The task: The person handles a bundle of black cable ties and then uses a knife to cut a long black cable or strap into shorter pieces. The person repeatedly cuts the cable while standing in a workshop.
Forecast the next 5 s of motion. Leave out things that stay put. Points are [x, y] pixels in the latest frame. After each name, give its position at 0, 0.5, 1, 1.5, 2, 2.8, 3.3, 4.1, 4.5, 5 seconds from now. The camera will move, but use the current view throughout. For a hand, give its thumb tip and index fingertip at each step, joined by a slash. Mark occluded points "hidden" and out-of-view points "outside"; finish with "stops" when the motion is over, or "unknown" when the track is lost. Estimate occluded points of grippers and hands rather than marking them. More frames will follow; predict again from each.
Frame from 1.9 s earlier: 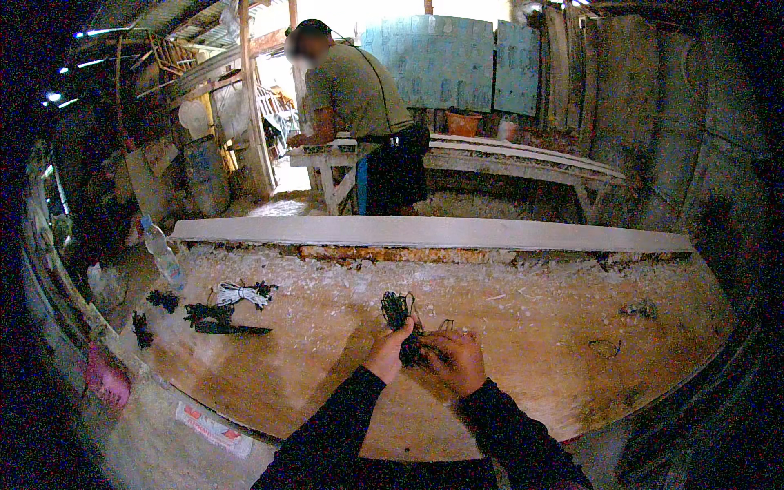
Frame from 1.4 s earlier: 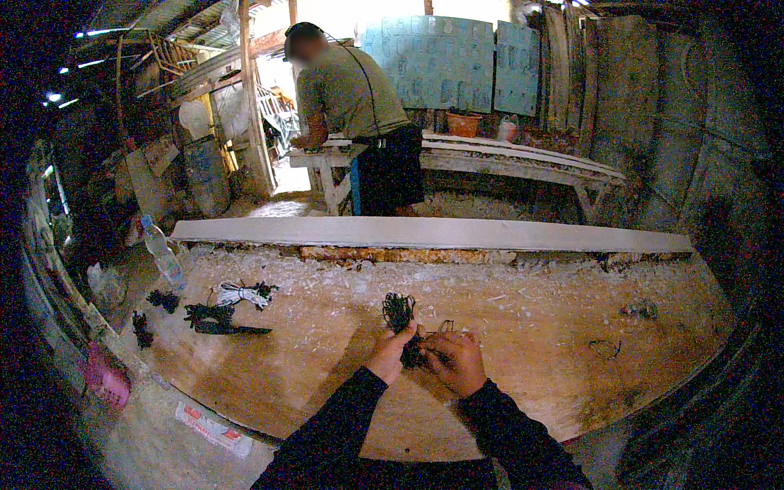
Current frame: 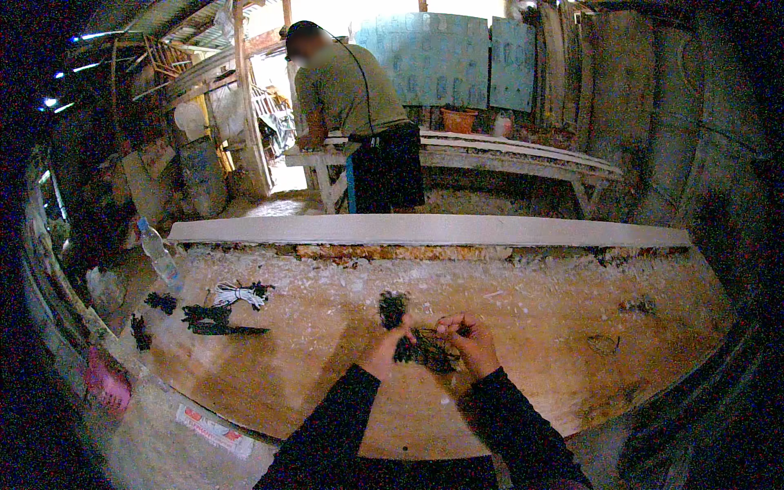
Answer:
bundle of black cable ties: [399, 328] [368, 314] [387, 323] [401, 328] [369, 317] [382, 323] [411, 332] [367, 316] [383, 322] [406, 330]
left hand: [410, 320]/[411, 326] [366, 297]/[374, 306] [395, 310]/[400, 314] [409, 318]/[412, 328] [366, 299]/[377, 301] [385, 305]/[394, 314] [418, 322]/[425, 328] [373, 305]/[375, 306] [387, 308]/[392, 309] [424, 331]/[423, 325]
right hand: [441, 332]/[441, 325] [437, 348]/[438, 341] [436, 342]/[438, 334] [427, 353]/[425, 346] [433, 350]/[432, 338] [440, 340]/[441, 334] [426, 345]/[430, 346] [447, 350]/[453, 345] [439, 348]/[441, 343] [432, 339]/[435, 339]

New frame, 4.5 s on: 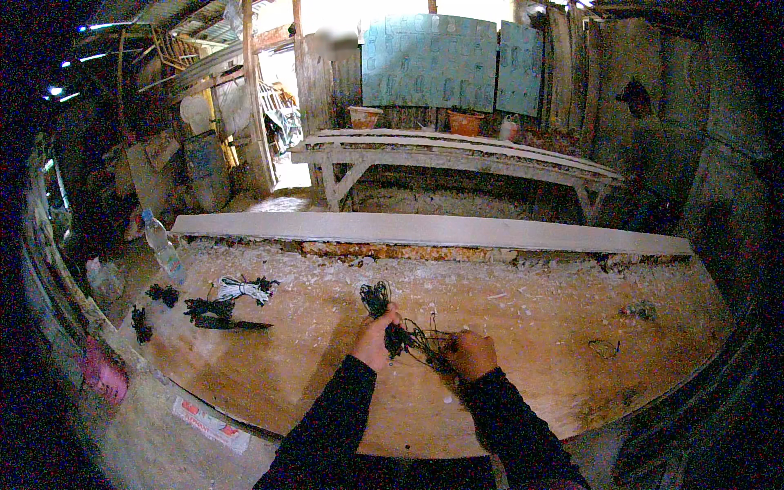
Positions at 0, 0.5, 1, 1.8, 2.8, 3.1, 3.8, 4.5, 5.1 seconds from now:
bundle of black cable ties: [387, 321] [410, 330] [416, 332] [373, 315] [403, 326] [379, 315] [377, 315] [362, 308] [410, 339]
left hand: [391, 307]/[396, 308] [428, 331]/[427, 325] [427, 328]/[430, 329] [378, 305]/[382, 307] [411, 315]/[416, 319] [381, 302]/[388, 302] [377, 300]/[384, 300] [363, 293]/[370, 294] [418, 327]/[425, 332]
right hand: [442, 348]/[444, 343] [436, 339]/[438, 338] [430, 344]/[431, 341] [432, 354]/[436, 350] [435, 344]/[436, 339] [437, 357]/[439, 349] [433, 357]/[435, 345] [450, 333]/[451, 330] [448, 330]/[449, 328]

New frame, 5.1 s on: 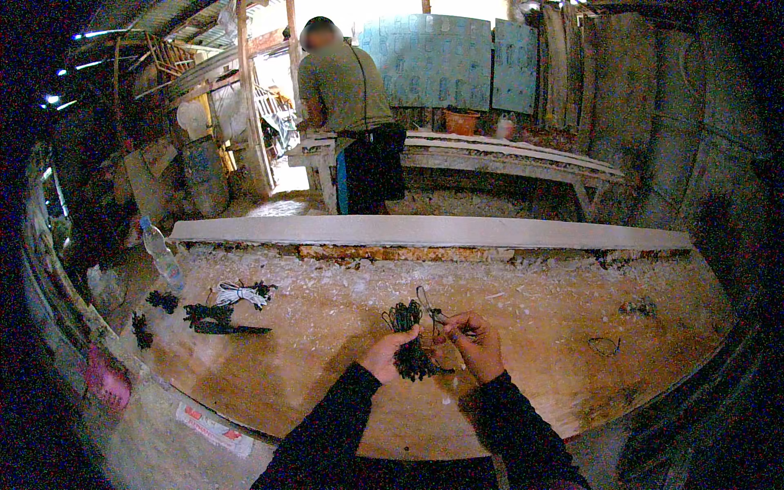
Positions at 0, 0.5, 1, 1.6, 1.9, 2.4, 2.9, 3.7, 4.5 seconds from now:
bundle of black cable ties: [408, 341] [393, 325] [393, 323] [390, 322] [385, 320] [374, 315] [399, 323] [396, 321] [416, 325]
left hand: [415, 329]/[423, 333] [390, 310]/[400, 309] [383, 305]/[399, 311] [400, 316]/[398, 312] [396, 317]/[396, 313] [385, 313]/[387, 306] [408, 322]/[409, 308] [398, 312]/[406, 306] [421, 312]/[439, 313]
right hand: [446, 331]/[446, 329] [434, 342]/[435, 341] [433, 343]/[434, 342] [437, 344]/[436, 340] [435, 347]/[434, 342] [437, 346]/[436, 339] [450, 328]/[451, 328] [450, 333]/[448, 326] [463, 335]/[467, 335]

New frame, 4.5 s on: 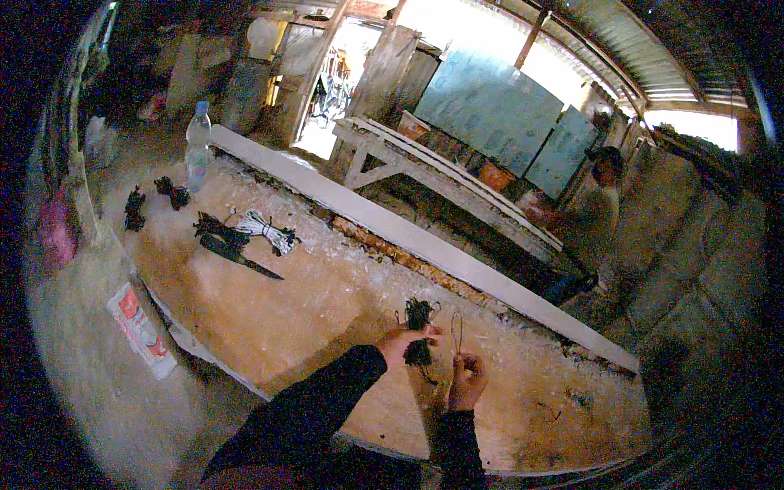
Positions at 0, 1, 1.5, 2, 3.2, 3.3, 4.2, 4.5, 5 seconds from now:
bundle of black cable ties: [418, 333] [392, 321] [404, 327] [380, 309] [396, 329] [397, 330] [397, 332] [399, 336] [400, 341]
left hand: [429, 325]/[440, 331] [398, 309]/[404, 312] [410, 318]/[421, 321] [381, 294]/[389, 298] [401, 320]/[404, 324] [403, 323]/[406, 326] [409, 324]/[409, 329] [410, 330]/[411, 337] [405, 336]/[406, 338]
right hand: [457, 357]/[459, 358] [426, 388]/[427, 384] [436, 341]/[441, 340] [412, 350]/[416, 339] [418, 351]/[416, 341] [418, 354]/[416, 345] [412, 350]/[416, 347] [422, 347]/[426, 343] [415, 352]/[420, 345]

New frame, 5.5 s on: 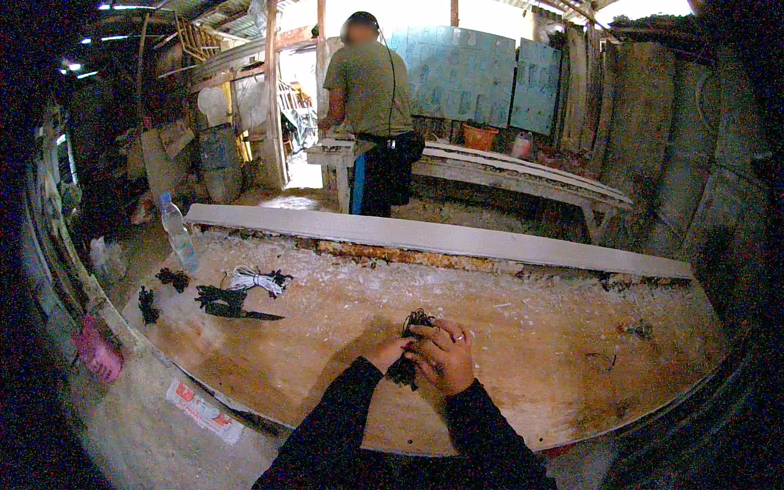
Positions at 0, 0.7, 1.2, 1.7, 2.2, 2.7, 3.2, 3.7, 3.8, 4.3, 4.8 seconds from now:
bundle of black cable ties: [410, 349] [411, 360] [412, 358] [415, 357] [415, 358] [416, 356] [421, 350] [421, 350] [419, 349] [420, 346] [426, 347]
left hand: [419, 347]/[422, 346] [413, 349]/[415, 343] [414, 346]/[415, 343] [418, 349]/[425, 355] [412, 342]/[416, 348] [417, 340]/[430, 346] [422, 336]/[429, 342] [422, 340]/[424, 337] [420, 338]/[424, 332] [417, 328]/[424, 323] [417, 332]/[416, 297]
right hand: [411, 356]/[413, 345] [404, 361]/[406, 347] [405, 358]/[409, 346] [410, 357]/[411, 342] [407, 356]/[412, 337] [408, 352]/[416, 336] [419, 344]/[428, 335] [421, 344]/[432, 339] [421, 344]/[431, 339] [417, 349]/[421, 339] [428, 339]/[434, 330]

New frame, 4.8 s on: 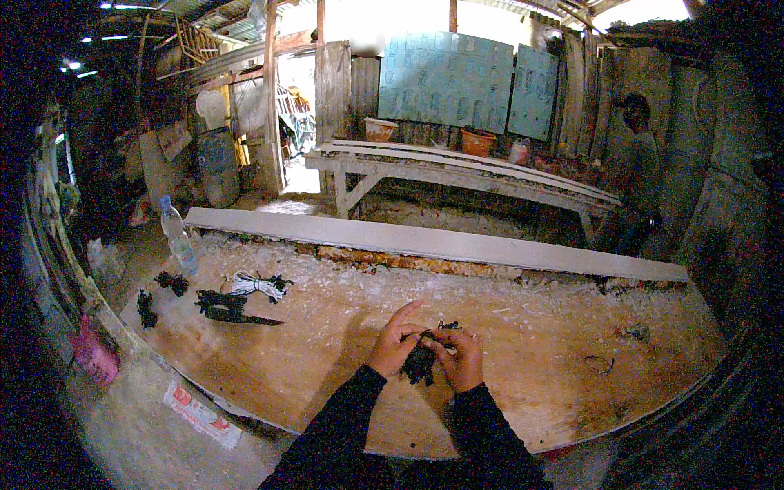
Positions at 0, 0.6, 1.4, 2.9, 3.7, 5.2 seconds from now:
left hand: [418, 337]/[417, 303] [428, 338]/[399, 291] [426, 334]/[393, 290] [429, 346]/[417, 298] [424, 336]/[429, 316] [406, 360]/[401, 347]
right hand: [429, 344]/[436, 335] [437, 348]/[440, 342] [441, 344]/[435, 334] [443, 348]/[439, 342] [444, 346]/[440, 338] [413, 362]/[417, 352]

